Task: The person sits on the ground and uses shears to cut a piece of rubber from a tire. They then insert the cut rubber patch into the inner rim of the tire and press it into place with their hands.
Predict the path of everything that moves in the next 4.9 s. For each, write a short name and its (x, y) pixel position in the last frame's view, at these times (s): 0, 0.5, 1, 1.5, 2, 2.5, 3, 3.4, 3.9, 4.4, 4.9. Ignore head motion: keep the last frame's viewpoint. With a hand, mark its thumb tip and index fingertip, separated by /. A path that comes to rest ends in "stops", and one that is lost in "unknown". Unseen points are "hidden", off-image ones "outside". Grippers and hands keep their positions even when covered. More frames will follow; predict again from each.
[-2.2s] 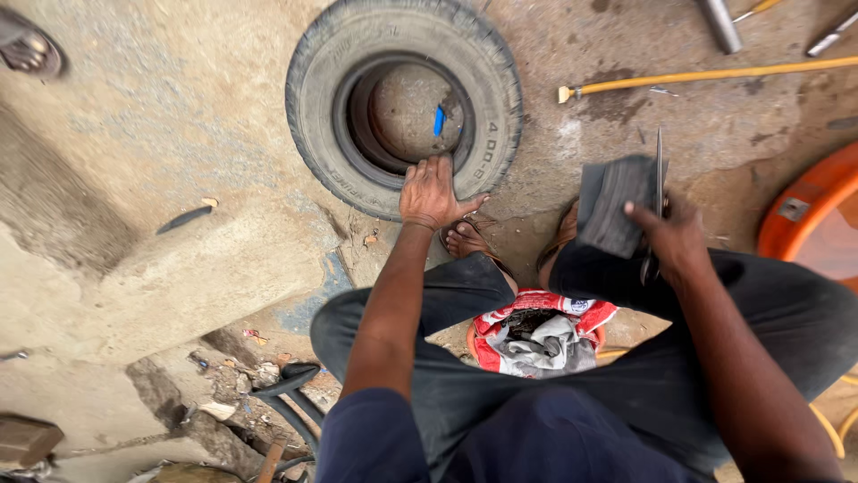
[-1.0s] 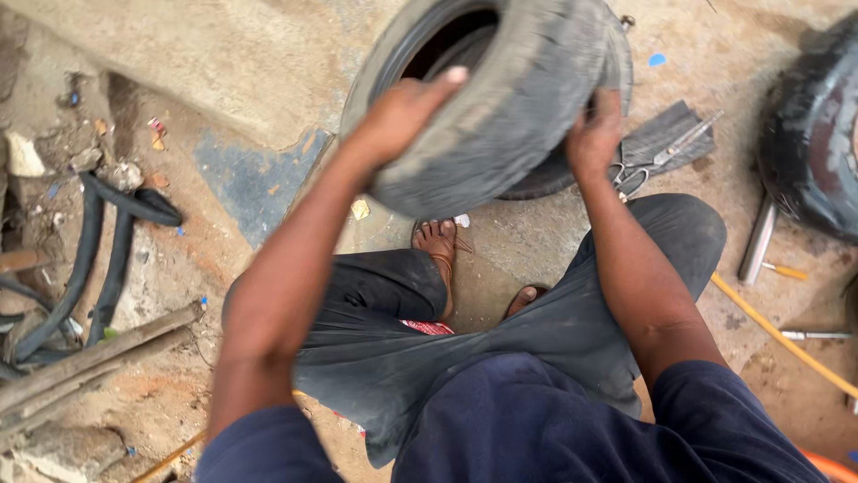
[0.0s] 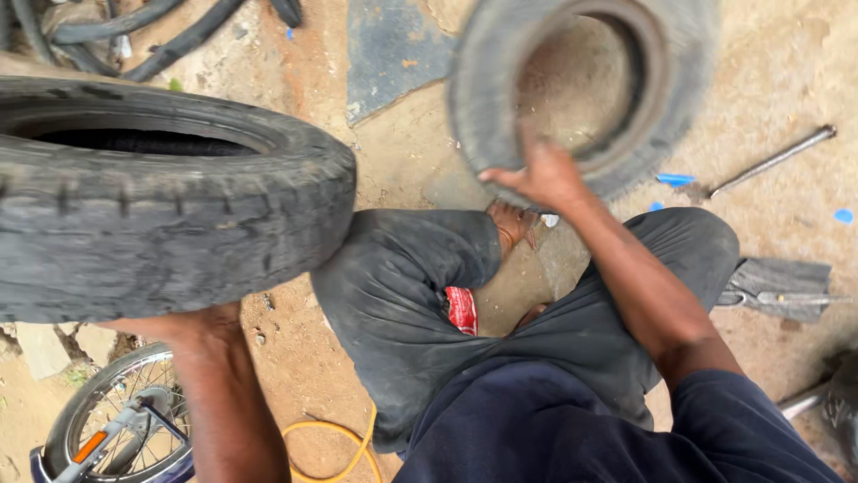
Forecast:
worn grey treaded tire: (168, 199) (252, 100) (578, 37) (730, 193) (709, 279) (726, 279) (721, 301) (715, 295) (720, 288) (741, 246) (750, 245)
worn dark grey tire: (583, 87) (380, 146) stops
metal shears: (775, 298) (775, 298) (775, 298) (775, 298) (775, 298) (775, 298) (775, 298) (775, 298) (775, 298) (775, 298) (846, 375)
left hand: (74, 314)/(112, 208) (144, 157)/(214, 72) outside (657, 207)/(679, 207) (779, 229)/(796, 244) (708, 321)/(715, 282) (785, 332)/(785, 277) (744, 318)/(756, 270) (757, 325)/(747, 259) (730, 326)/(735, 261) (698, 342)/(710, 251)
right hand: (482, 181)/(522, 119) (527, 155)/(541, 132) (596, 301)/(630, 272) (754, 298)/(847, 259) (642, 378)/(729, 358) (726, 375)/(812, 356) (736, 386)/(802, 358) (727, 384)/(809, 361) (713, 373)/(794, 354) (818, 359)/(816, 365) (780, 330)/(791, 349)

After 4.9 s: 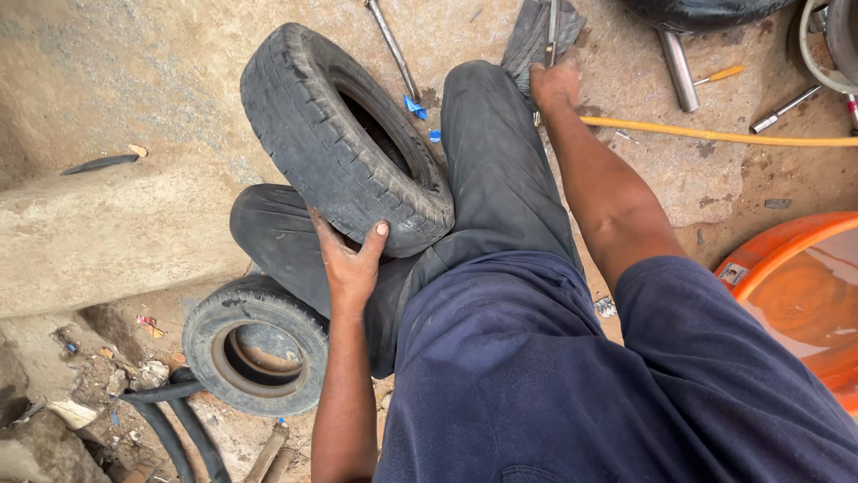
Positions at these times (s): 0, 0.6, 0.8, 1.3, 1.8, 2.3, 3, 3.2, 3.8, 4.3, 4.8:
metal shears: (551, 40) (608, 75) (608, 75) (608, 75) (608, 75) (616, 102) (414, 316) (388, 336) (419, 288) (433, 270) (454, 259)
ribbed rubber patch: (532, 47) (520, 54) (526, 74) (578, 97) (451, 139) (437, 125) (411, 119) (408, 114) (415, 129) (426, 134) (434, 128)
left hand: (387, 223)/(314, 192) (393, 226)/(317, 190) (386, 226)/(322, 188) (254, 167)/(225, 150) (437, 160)/(435, 144) (406, 143)/(411, 123) (391, 136)/(386, 113) (389, 134)/(386, 115) (398, 150)/(402, 129) (410, 149)/(410, 133) (417, 142)/(420, 128)
right hand: (534, 65)/(565, 53) (525, 71)/(547, 5) (544, 61)/(568, 28) (625, 97)/(632, 76) (642, 98)/(644, 95) (604, 101)/(610, 109) (514, 251)/(510, 203) (515, 253)/(512, 213) (503, 238)/(516, 210) (491, 220)/(515, 201) (490, 209)/(519, 207)

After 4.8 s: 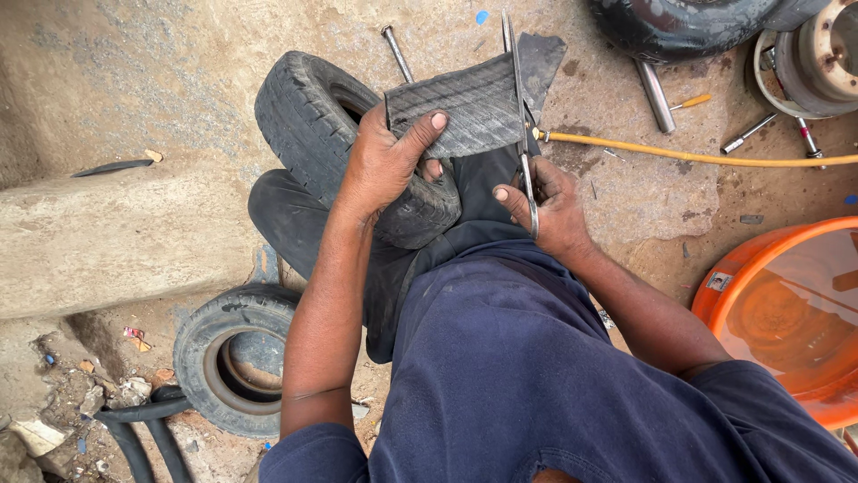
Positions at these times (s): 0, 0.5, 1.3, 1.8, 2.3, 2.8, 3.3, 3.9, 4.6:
metal shears: (523, 134) (529, 137) (545, 139) (545, 141) (541, 156) (588, 146) (595, 138) (607, 122) (573, 195)
ribbed rubber patch: (454, 109) (461, 114) (471, 124) (473, 125) (448, 134) (467, 72) (469, 76) (462, 97) (491, 208)
left hand: (442, 115)/(441, 109) (452, 121)/(448, 127) (460, 129)/(455, 133) (464, 125)/(458, 132) (441, 132)/(433, 124) (457, 91)/(460, 91) (458, 96)/(463, 99) (431, 93)/(431, 79) (500, 193)/(486, 169)
right hand: (495, 192)/(520, 195) (498, 193)/(526, 191) (500, 183)/(528, 188) (500, 183)/(528, 185) (517, 206)/(553, 196) (520, 185)/(511, 180) (523, 177)/(518, 181) (536, 180)/(553, 161) (539, 227)/(574, 161)

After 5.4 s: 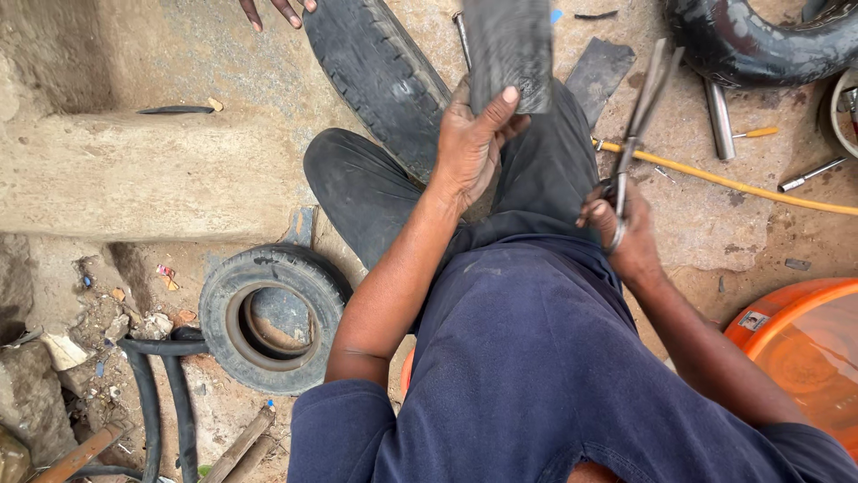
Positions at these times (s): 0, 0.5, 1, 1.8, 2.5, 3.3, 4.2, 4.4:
worn grey treaded tire: (386, 87) (386, 87) (386, 87) (386, 87) (374, 111) (376, 131) (393, 106) (394, 107)
worn dark grey tire: (275, 319) (275, 319) (275, 319) (275, 319) (236, 341) (200, 353) (187, 312) (195, 296)
metal shears: (633, 141) (571, 135) (690, 119) hidden hidden hidden hidden hidden
ribbed rubber patch: (509, 54) (498, 74) (512, 111) (460, 167) (374, 105) (387, 130) (412, 110) (415, 111)
left hand: (507, 94)/(499, 68) (539, 114)/(541, 107) (550, 154)/(549, 154) (441, 226)/(449, 193) (192, 339)/(233, 313) (178, 403)/(197, 359) (150, 361)/(176, 326) (145, 327)/(177, 294)
right hand: (592, 208)/(595, 202) (545, 205)/(547, 198) (630, 168)/(630, 164) (477, 194)/(456, 158) (384, 129)/(367, 88) (398, 164)/(385, 123) (417, 152)/(411, 104) (420, 152)/(414, 105)

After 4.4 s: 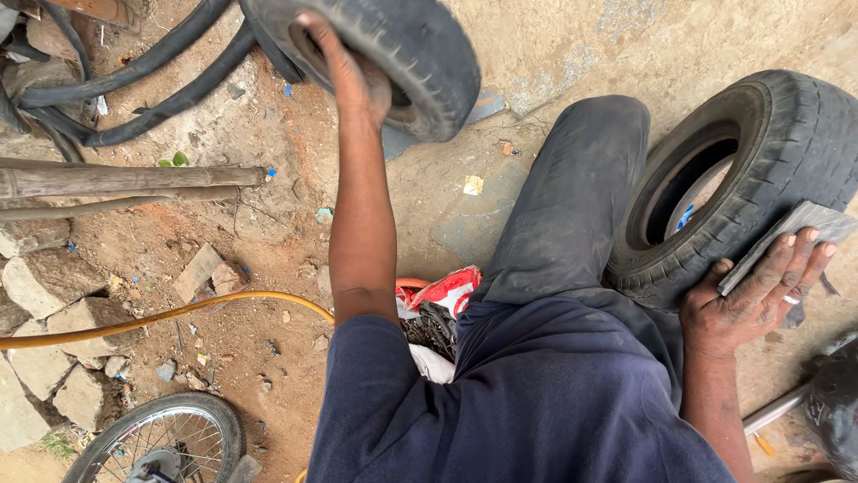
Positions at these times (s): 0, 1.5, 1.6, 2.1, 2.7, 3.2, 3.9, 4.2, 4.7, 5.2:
worn grey treaded tire: (728, 185) (770, 226) (771, 231) (771, 229) (834, 209) (815, 182) (809, 206) (723, 189) (656, 210) (663, 207)
worn dark grey tire: (369, 60) (452, 6) stops
ribbed rubber patch: (784, 241) outside (854, 320) (834, 249) (848, 236) (715, 240) hidden hidden hidden hidden
left hand: (315, 34)/(334, 23) (789, 285)/(793, 181) (800, 270)/(793, 188) (810, 271)/(809, 198) (800, 234)/(851, 109) (713, 210)/(849, 108) (734, 244)/(805, 134) (738, 168)/(704, 130) (644, 143)/(655, 107) (639, 139)/(652, 110)
right hand: (729, 259)/(788, 236) outside outside outside/(846, 199) (838, 235)/outside (706, 257)/(721, 247) (670, 205)/(679, 201) (690, 153)/(667, 156) (664, 160)/(652, 163) (674, 159)/(668, 158)

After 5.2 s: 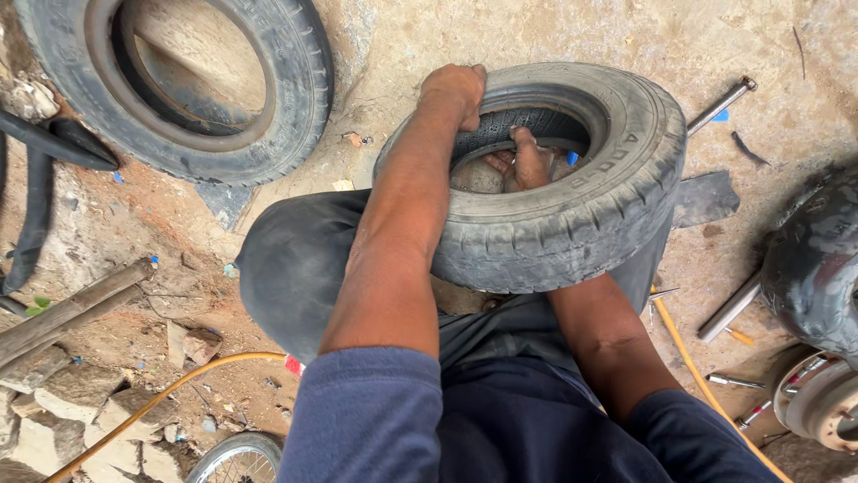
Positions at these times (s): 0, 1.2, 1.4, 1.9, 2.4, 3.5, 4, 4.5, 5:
ribbed rubber patch: hidden hidden hidden hidden (517, 170) (502, 128) (505, 109) (493, 121) (498, 125)
left hand: (463, 125)/(469, 80) (463, 127)/(472, 75) (463, 127)/(471, 74) (472, 102)/(473, 75) (467, 122)/(468, 66) stops
right hand: (514, 129)/(514, 123) (508, 150)/(496, 131) (507, 145)/(498, 123) (509, 151)/(504, 134) (497, 213)/(502, 189) (508, 171)/(521, 143) (489, 166)/(484, 135) (508, 139)/(484, 125) (511, 151)/(506, 137)

